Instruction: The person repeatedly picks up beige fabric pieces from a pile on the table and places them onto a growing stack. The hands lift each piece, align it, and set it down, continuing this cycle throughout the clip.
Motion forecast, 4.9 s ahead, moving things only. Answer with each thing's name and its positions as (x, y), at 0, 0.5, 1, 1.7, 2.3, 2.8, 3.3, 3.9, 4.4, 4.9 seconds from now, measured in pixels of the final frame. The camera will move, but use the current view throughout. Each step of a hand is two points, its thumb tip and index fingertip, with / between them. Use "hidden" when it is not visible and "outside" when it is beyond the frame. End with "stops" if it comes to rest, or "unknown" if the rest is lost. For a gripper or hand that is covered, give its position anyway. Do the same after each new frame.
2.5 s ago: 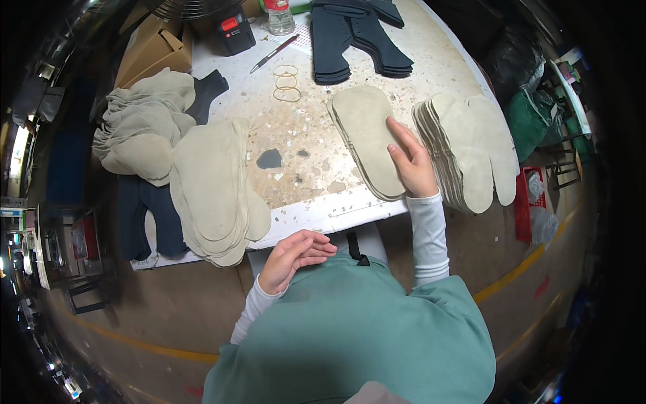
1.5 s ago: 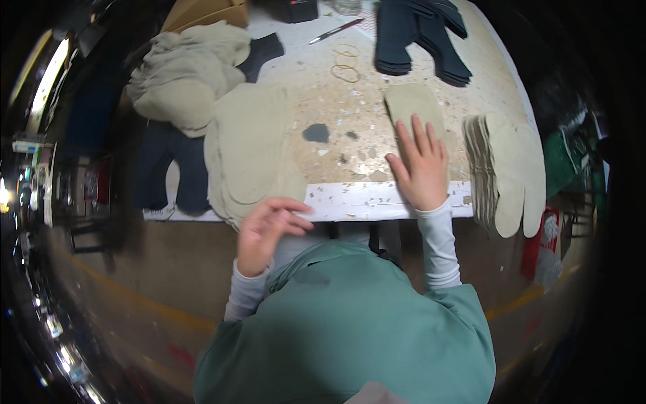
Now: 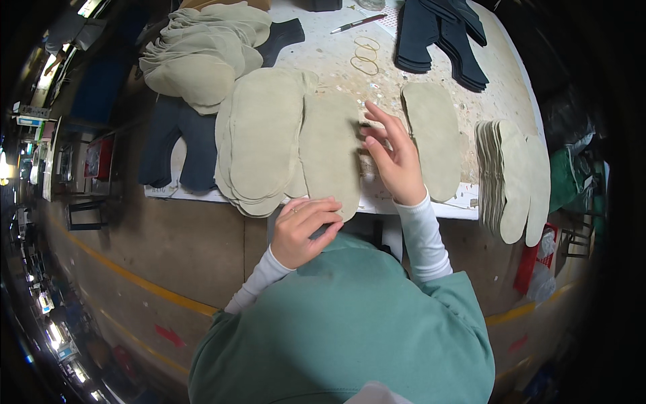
beige fabric insole piece: (330, 154) (339, 151) (374, 153) (414, 172) (346, 170) (343, 177) (381, 165) (430, 143) (429, 141) (433, 132)
beige fabric insole piece: hidden (319, 185) (327, 157) (341, 172) (321, 178) (315, 178) hidden hidden hidden hidden
left hand: (335, 220)/(336, 214) (316, 222)/(324, 222) (311, 219)/(317, 202) (336, 213)/(327, 171) (336, 209)/(332, 179) (338, 212)/(333, 179) (354, 218)/(365, 206) (344, 210)/(357, 206) (323, 206)/(335, 196) (248, 183)/(250, 172)
right hand: (368, 142)/(367, 107) (344, 156)/(349, 112) (392, 159)/(392, 120) (412, 175)/(426, 118) (358, 210)/(362, 160) (360, 215)/(363, 167) (407, 169)/(389, 134) (446, 149)/(453, 121) (439, 137)/(437, 117) (407, 152)/(412, 117)

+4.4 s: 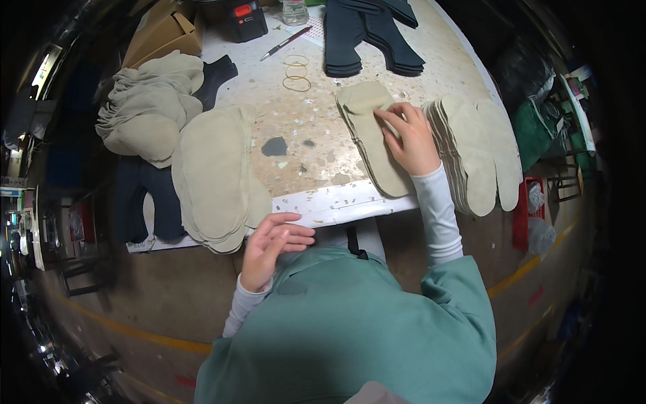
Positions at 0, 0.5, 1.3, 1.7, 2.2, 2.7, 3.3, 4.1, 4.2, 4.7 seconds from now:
beige fabric insole piece: (215, 174) (215, 174) (220, 177) (251, 176) (280, 183) (330, 169) (320, 160) (293, 202) (300, 200) (360, 136)
beige fabric insole piece: hidden hidden hidden hidden (259, 187) (281, 182) (291, 199) (267, 204) hidden hidden
left hand: (284, 229)/(295, 217) (212, 224)/(211, 213) (236, 227)/(234, 220) (267, 235)/(270, 227) (277, 236)/(293, 243) (275, 235)/(273, 217) (296, 237)/(289, 208) (296, 234)/(295, 210) (310, 238)/(313, 217) (309, 232)/(320, 224)
right hand: (386, 132)/(379, 113) (357, 156)/(353, 121) (292, 177)/(282, 151) (284, 187)/(273, 144) (307, 188)/(299, 153) (356, 186)/(352, 155) (345, 195)/(333, 160) (337, 196)/(330, 170) (333, 192)/(324, 165) (389, 139)/(377, 109)

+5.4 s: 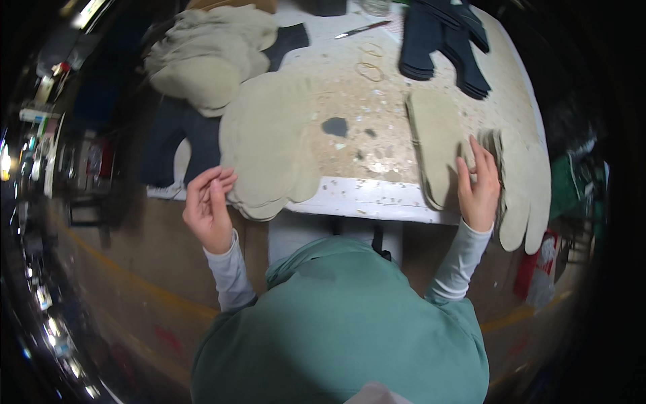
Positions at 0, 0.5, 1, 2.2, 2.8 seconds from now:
beige fabric insole piece: (268, 141) (272, 140) (303, 150) (385, 154) (391, 147)
beige fabric insole piece: hidden hidden (265, 156) (335, 150) (335, 150)
left hand: (218, 182)/(220, 169) (280, 195)/(277, 184) (313, 213)/(317, 207) (310, 213)/(313, 191) (325, 212)/(326, 193)
right hand: (460, 162)/(468, 139) (424, 169)/(430, 142) (331, 162)/(325, 126) (405, 180)/(410, 149) (407, 179)/(406, 149)

